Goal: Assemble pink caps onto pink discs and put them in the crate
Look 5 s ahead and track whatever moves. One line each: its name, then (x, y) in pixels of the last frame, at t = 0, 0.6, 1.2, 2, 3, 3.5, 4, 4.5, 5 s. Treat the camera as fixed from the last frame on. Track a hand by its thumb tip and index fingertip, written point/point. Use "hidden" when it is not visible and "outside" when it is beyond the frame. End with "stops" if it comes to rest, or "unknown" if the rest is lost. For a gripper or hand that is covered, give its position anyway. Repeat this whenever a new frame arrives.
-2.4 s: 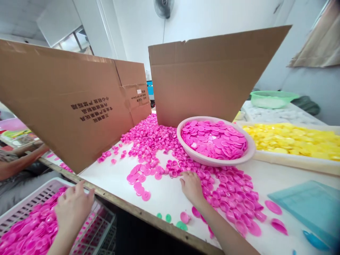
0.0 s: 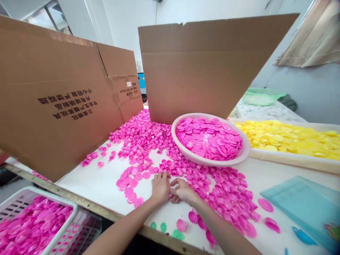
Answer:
pink disc: (134, 197) (59, 202) hidden hidden hidden hidden hidden hidden hidden
pink disc: hidden hidden hidden (148, 177) (169, 193) (168, 194) (166, 195) (165, 197) (105, 223)
pink cap: hidden hidden hidden (169, 188) (170, 193) (169, 195) (168, 196) (166, 198) (106, 223)
left hand: (168, 179)/(169, 178) (51, 193)/(43, 193) (149, 176)/(145, 170) (150, 176)/(153, 176) (168, 187)/(167, 186) (166, 181)/(168, 176) (162, 175)/(164, 180) (156, 187)/(160, 195) (93, 218)/(97, 225)
right hand: (168, 189)/(171, 185) (176, 179)/(173, 172) (181, 179)/(179, 171) (170, 191)/(168, 186) (170, 188)/(171, 189) (169, 192)/(170, 189) (166, 189)/(168, 189) (164, 202)/(163, 194) (147, 216)/(143, 205)

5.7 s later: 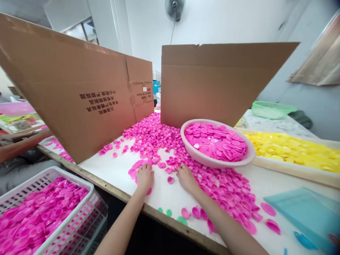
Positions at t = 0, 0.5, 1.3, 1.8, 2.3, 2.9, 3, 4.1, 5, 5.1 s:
pink disc: hidden (153, 171) (169, 180) (171, 185) (171, 189) (128, 181) hidden hidden hidden hidden
pink disc: hidden hidden hidden hidden hidden hidden hidden (173, 181) (172, 190) (172, 191)
left hand: (152, 170)/(151, 165) (154, 172)/(154, 171) (165, 175)/(167, 178) (167, 179)/(168, 181) (170, 173)/(168, 173) (142, 170)/(140, 173) unknown
right hand: (179, 173)/(176, 170) (177, 172)/(173, 167) (171, 179)/(169, 174) (171, 183)/(172, 184) (169, 186)/(172, 186) (171, 177)/(167, 170) (175, 174)/(170, 165) (176, 178)/(173, 173) (172, 187)/(173, 186) (172, 187)/(173, 185)

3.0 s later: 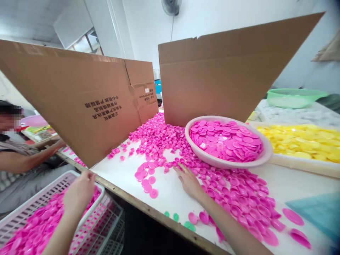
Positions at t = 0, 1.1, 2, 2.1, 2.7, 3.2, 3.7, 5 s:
pink disc: hidden (177, 185) (178, 193) (178, 194) (174, 196) hidden hidden hidden
right hand: (180, 177)/(174, 168) (180, 181)/(177, 176) (177, 190)/(178, 189) (178, 191)/(179, 189) (174, 189)/(174, 191) (186, 167)/(178, 161) (186, 186)/(183, 181) (185, 186)/(185, 187)

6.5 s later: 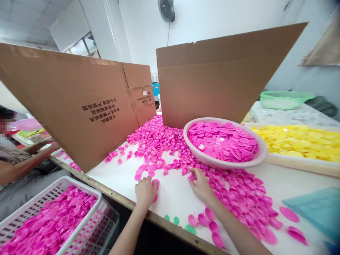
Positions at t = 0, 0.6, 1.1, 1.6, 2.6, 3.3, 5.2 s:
pink disc: (155, 186) (183, 185) (186, 192) (188, 194) hidden hidden hidden
pink cap: (191, 177) (185, 190) (187, 193) (189, 195) hidden hidden hidden
pink disc: (156, 182) (156, 182) (156, 182) (156, 182) (156, 182) (186, 188) hidden
left hand: (156, 181)/(152, 181) (181, 181)/(180, 180) (183, 181)/(183, 183) (186, 177)/(187, 178) (140, 184)/(139, 183) (180, 181)/(182, 183) (99, 179)/(94, 179)
right hand: (192, 179)/(189, 171) (186, 182)/(183, 178) (187, 188)/(187, 188) (186, 188)/(188, 188) (195, 175)/(191, 172) (186, 184)/(183, 180) (199, 174)/(197, 169)

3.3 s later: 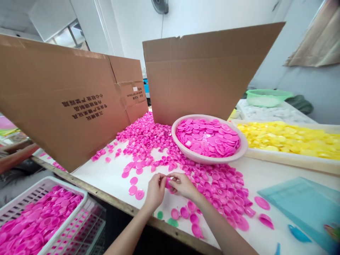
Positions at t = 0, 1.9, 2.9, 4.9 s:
pink disc: (134, 181) (134, 181) (163, 184) hidden
left hand: (164, 177)/(166, 179) (79, 178)/(74, 178) (161, 182)/(160, 182) (87, 184)/(88, 178)
right hand: (170, 180)/(167, 176) (184, 169)/(182, 165) (165, 183)/(165, 180) (170, 168)/(167, 165)

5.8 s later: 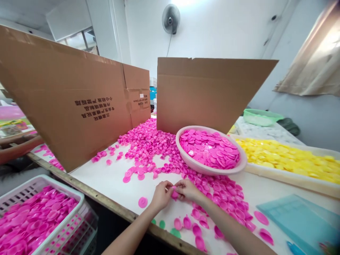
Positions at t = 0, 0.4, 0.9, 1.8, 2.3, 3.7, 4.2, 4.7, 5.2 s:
pink disc: (174, 191) (174, 200) hidden hidden hidden hidden hidden hidden hidden
pink disc: (143, 203) (143, 203) (143, 203) (143, 203) (144, 201) (176, 199) (176, 199) (155, 194) hidden
left hand: (173, 188)/(173, 189) (173, 181)/(173, 181) (175, 181)/(176, 181) (71, 186)/(65, 185) (144, 205)/(143, 198) (174, 181)/(173, 182) (175, 181)/(175, 182) (153, 177)/(154, 177) (105, 183)/(102, 178)
right hand: (174, 188)/(173, 189) (174, 194)/(174, 194) (176, 196)/(175, 199) (179, 171)/(176, 168) (179, 188)/(172, 182) (174, 195)/(175, 193) (173, 195)/(177, 192) (166, 194)/(166, 192) (166, 197)/(164, 196)

